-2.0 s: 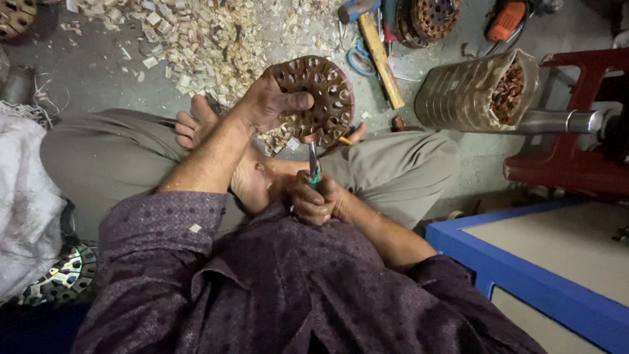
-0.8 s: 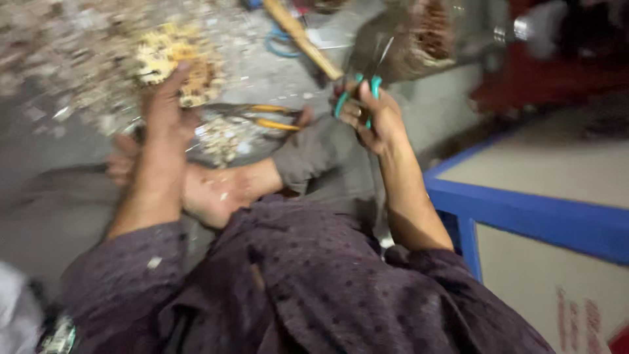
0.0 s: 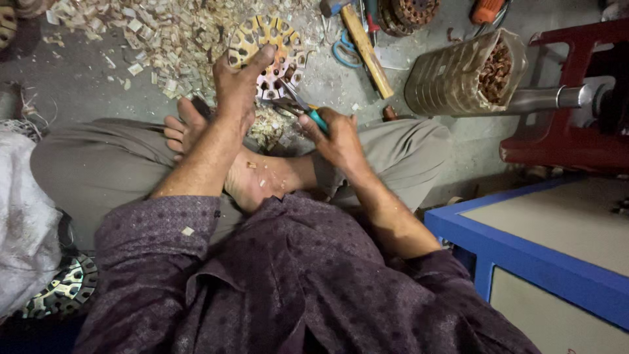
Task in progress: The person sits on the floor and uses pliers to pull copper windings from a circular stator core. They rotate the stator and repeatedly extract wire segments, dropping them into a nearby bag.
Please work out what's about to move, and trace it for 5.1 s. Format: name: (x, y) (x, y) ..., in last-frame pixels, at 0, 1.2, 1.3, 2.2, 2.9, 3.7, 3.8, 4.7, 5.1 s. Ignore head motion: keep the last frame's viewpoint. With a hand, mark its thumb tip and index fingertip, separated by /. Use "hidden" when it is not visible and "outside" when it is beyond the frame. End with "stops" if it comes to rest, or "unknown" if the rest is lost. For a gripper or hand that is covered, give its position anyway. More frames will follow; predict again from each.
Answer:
round slotted metal stator core: (267, 57) (287, 73) (292, 80) (277, 60) (270, 57) (279, 65) (281, 66) (294, 102) (284, 65)
teal-handled pliers: (309, 111) (306, 124) (309, 132) (484, 100) (348, 115) (315, 116) (315, 117) (310, 172) (283, 185)
left hand: (269, 53)/(238, 47) (288, 72)/(287, 58) (292, 77)/(291, 62) (277, 61)/(268, 44) (275, 52)/(262, 41) (283, 66)/(277, 56) (285, 68)/(278, 58) (281, 99)/(301, 78) (273, 64)/(244, 58)
right hand: (301, 122)/(313, 127) (306, 135)/(308, 154) (309, 149)/(301, 165) (493, 94)/(467, 93) (343, 125)/(334, 132) (307, 120)/(324, 114) (306, 124)/(315, 120) (320, 178)/(322, 200) (291, 194)/(294, 190)

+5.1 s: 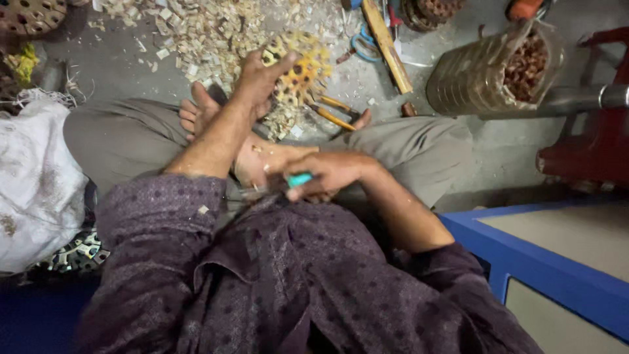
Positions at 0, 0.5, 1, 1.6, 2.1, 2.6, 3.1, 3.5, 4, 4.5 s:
round slotted metal stator core: (298, 67) (262, 61) (260, 46) (281, 47) (280, 50) (280, 50) (276, 50) (287, 53) (277, 50) (278, 49)
teal-handled pliers: (290, 183) (449, 102) (368, 87) (360, 85) stops
left hand: (287, 65)/(260, 59) (267, 58)/(253, 48) (264, 41)/(250, 33) (278, 39)/(275, 26) (276, 39)/(279, 29) (276, 41)/(276, 33) (269, 33)/(267, 32) (282, 46)/(280, 34) (255, 25)/(253, 26) (271, 43)/(273, 36)
right hand: (298, 193)/(302, 190) (442, 104)/(420, 106) (354, 96)/(350, 106) (289, 38)/(288, 29) (289, 42)/(289, 35) (288, 37)/(286, 35) (289, 53)/(288, 38) (294, 44)/(294, 41) (285, 56)/(287, 38) (287, 55)/(286, 48)

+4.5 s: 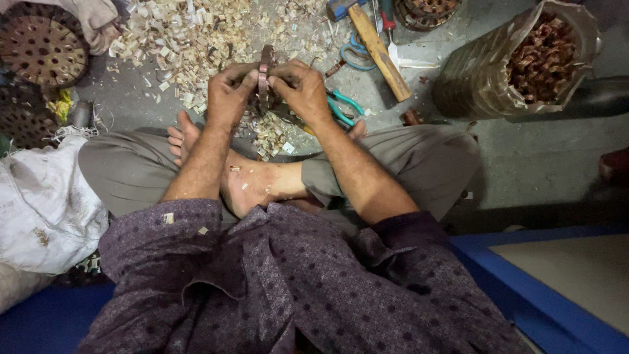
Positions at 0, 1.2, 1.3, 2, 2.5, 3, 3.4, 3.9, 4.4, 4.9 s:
left hand: (256, 74)/(258, 67) (247, 61)/(245, 64) (245, 61)/(245, 59) (263, 69)/(262, 64) (253, 63)/(252, 65) (259, 80)/(261, 66) (265, 77)/(265, 66) (257, 72)/(257, 66) (261, 75)/(264, 63) (262, 71)/(261, 70)
right hand: (274, 82)/(273, 76) (267, 94)/(276, 64) (267, 88)/(277, 62) (279, 66)/(278, 63) (277, 84)/(270, 65) (278, 82)/(276, 70) (279, 79)/(279, 71) (276, 91)/(276, 65) (278, 80)/(280, 74) (278, 74)/(279, 71)

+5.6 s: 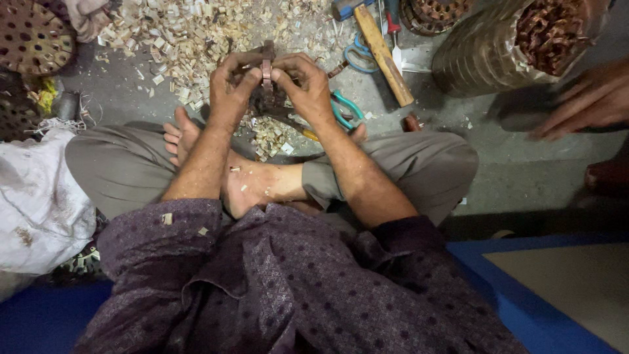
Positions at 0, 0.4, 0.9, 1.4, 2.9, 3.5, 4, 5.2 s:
left hand: (257, 71)/(259, 60) (260, 67)/(262, 59) (244, 57)/(243, 49) (241, 53)/(246, 53) (254, 60)/(254, 55) (264, 65)/(270, 59) (260, 58)/(259, 60) (247, 59)/(247, 60)
right hand: (274, 74)/(275, 69) (277, 68)/(280, 64) (260, 101)/(262, 50) (269, 94)/(276, 63) (282, 71)/(283, 64) (280, 68)/(283, 64) (276, 81)/(276, 67) (276, 78)/(281, 69)

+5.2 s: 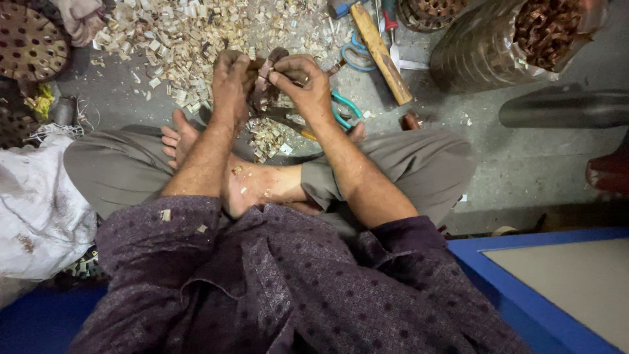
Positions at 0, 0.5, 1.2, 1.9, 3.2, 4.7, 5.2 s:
left hand: (244, 59)/(244, 61) (261, 67)/(263, 60) (261, 68)/(264, 57) (266, 68)/(267, 54) (264, 65)/(266, 55) (237, 54)/(238, 56) (255, 66)/(257, 56)
right hand: (273, 77)/(278, 69) (280, 75)/(279, 66) (278, 75)/(281, 62) (283, 71)/(282, 56) (282, 64)/(284, 58) (277, 77)/(275, 59) (273, 77)/(272, 64)

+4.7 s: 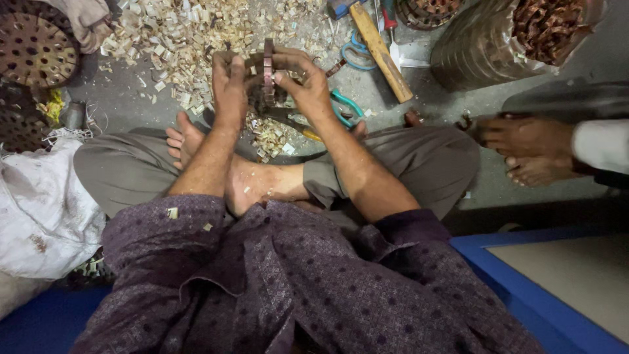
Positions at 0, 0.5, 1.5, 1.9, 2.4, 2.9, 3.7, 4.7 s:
left hand: (237, 57)/(238, 58) (254, 69)/(256, 58) (246, 64)/(243, 57) (254, 69)/(258, 60) (258, 65)/(259, 60) (245, 58)/(246, 59) (255, 75)/(258, 64) (250, 65)/(251, 61)
right hand: (276, 79)/(274, 61) (272, 79)/(271, 66) (269, 82)/(266, 63) (275, 69)/(277, 65) (276, 67)/(275, 67) (275, 68)/(272, 62) (271, 76)/(273, 69) (260, 96)/(265, 65)

